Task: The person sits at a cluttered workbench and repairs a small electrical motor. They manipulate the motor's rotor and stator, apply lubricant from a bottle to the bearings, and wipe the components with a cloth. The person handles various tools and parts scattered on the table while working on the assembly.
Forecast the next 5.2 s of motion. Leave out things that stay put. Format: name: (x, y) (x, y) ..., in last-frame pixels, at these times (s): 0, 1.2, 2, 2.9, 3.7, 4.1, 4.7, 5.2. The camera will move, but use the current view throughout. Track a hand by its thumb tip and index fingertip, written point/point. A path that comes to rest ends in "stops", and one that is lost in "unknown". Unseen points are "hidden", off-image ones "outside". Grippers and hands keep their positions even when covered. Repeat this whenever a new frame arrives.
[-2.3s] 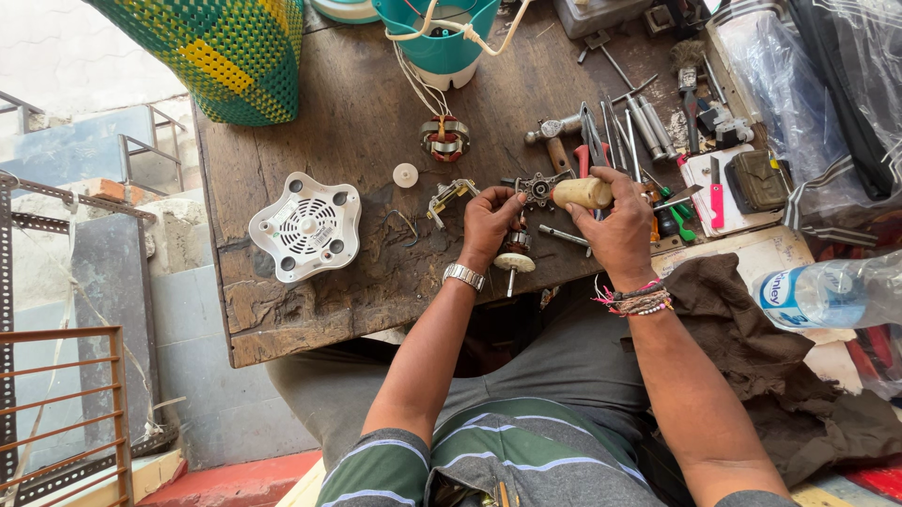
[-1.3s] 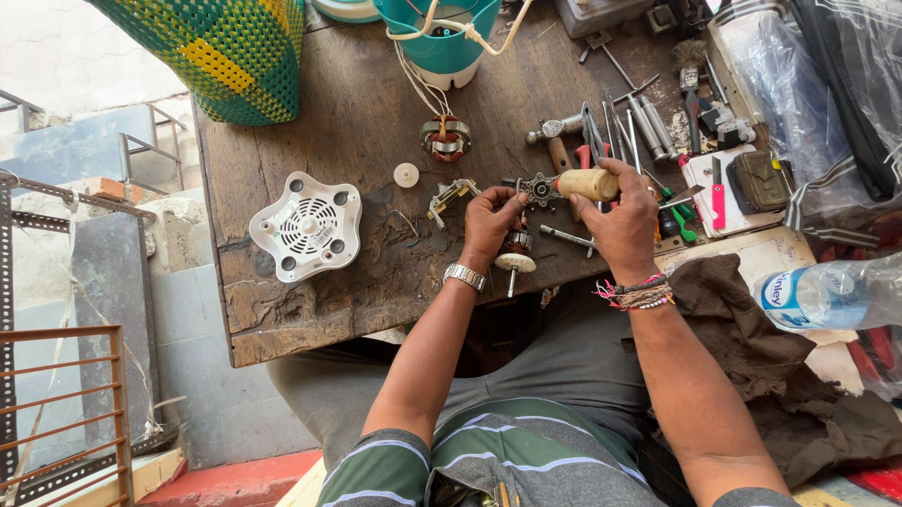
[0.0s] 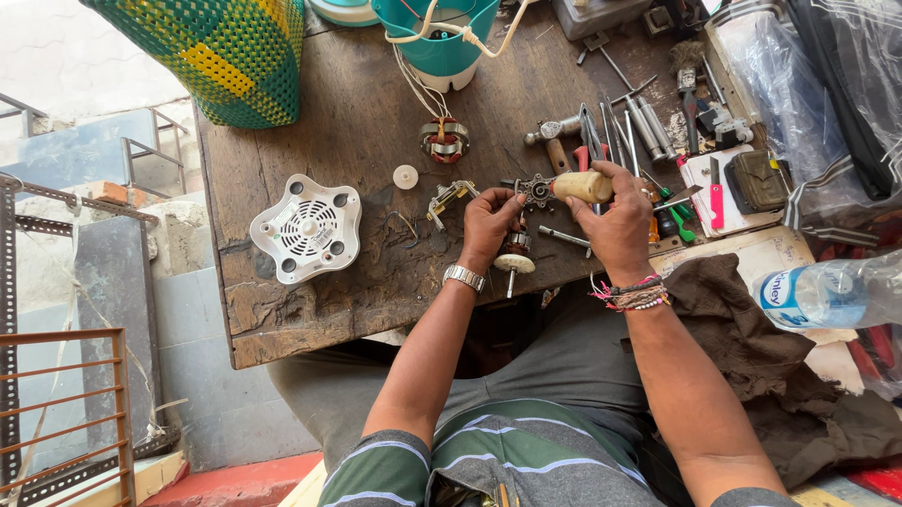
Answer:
cream oil bottle with red nozzle: (582, 187) (585, 192) (586, 191) (576, 188) (609, 197) (709, 245) (699, 246) (699, 246)
right hand: (569, 201)/(596, 165) (572, 207)/(600, 170) (572, 205)/(600, 168) (563, 201)/(588, 166) (604, 204)/(635, 176) (734, 257)/(712, 235) (726, 259)/(708, 237) (726, 259)/(711, 240)

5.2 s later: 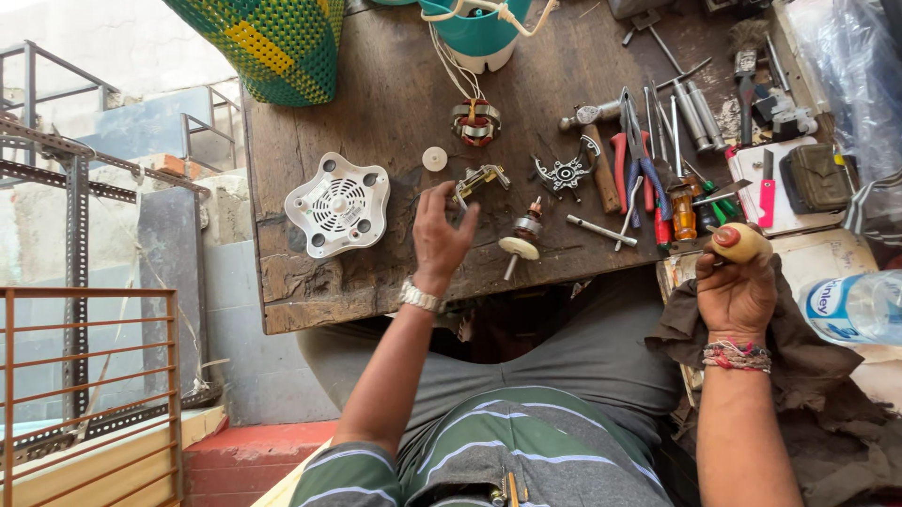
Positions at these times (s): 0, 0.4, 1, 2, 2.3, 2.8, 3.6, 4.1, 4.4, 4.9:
cream oil bottle with red nozzle: (737, 242) (736, 245) (705, 247) (606, 240) (603, 239) (603, 240) (614, 244) (610, 244) (609, 242) (602, 239)
brass-coloured motor bearing bracket: (479, 179) (480, 178) (542, 201) (565, 225) stops
motor rotor with white fan: (524, 235) (497, 218) hidden (499, 215) stops
left hand: (476, 205)/(457, 183) (469, 210)/(460, 181) (518, 202)/(518, 191) (548, 244)/(539, 227) stops
right hand: (765, 258)/(751, 237) (764, 256)/(749, 234) (725, 254)/(729, 231) (593, 252)/(633, 222) (590, 250)/(627, 221) (589, 252)/(626, 222) (600, 256)/(638, 228) (597, 256)/(633, 228) (593, 254)/(630, 226) (588, 252)/(625, 224)

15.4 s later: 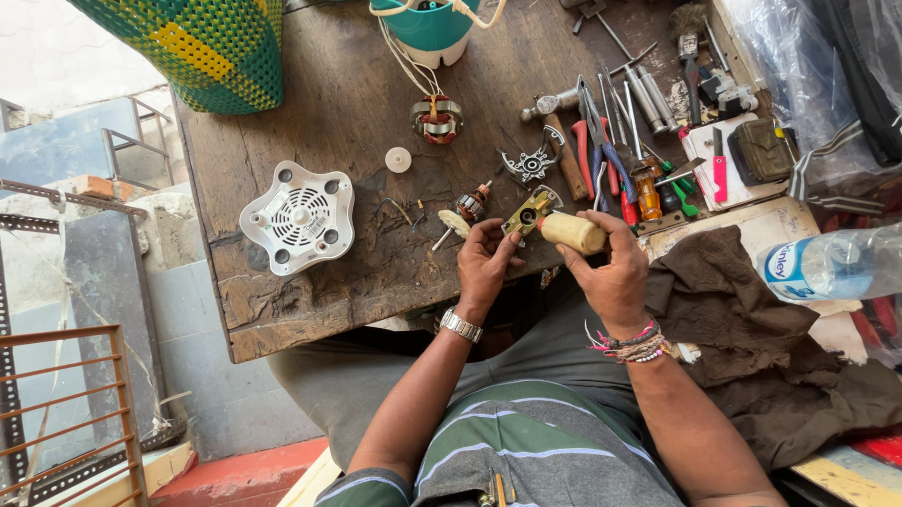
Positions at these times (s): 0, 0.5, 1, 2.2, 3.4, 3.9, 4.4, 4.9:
cream oil bottle with red nozzle: (572, 232) (605, 217) (697, 208) (710, 204) (713, 201) (709, 203) (710, 205) (717, 203)
right hand: (560, 245)/(590, 214) (607, 227)/(638, 200) (701, 220)/(728, 205) (686, 206)/(735, 189) (692, 202)/(774, 195) (704, 202)/(778, 196) (731, 218)/(786, 203) (699, 254)/(736, 240)

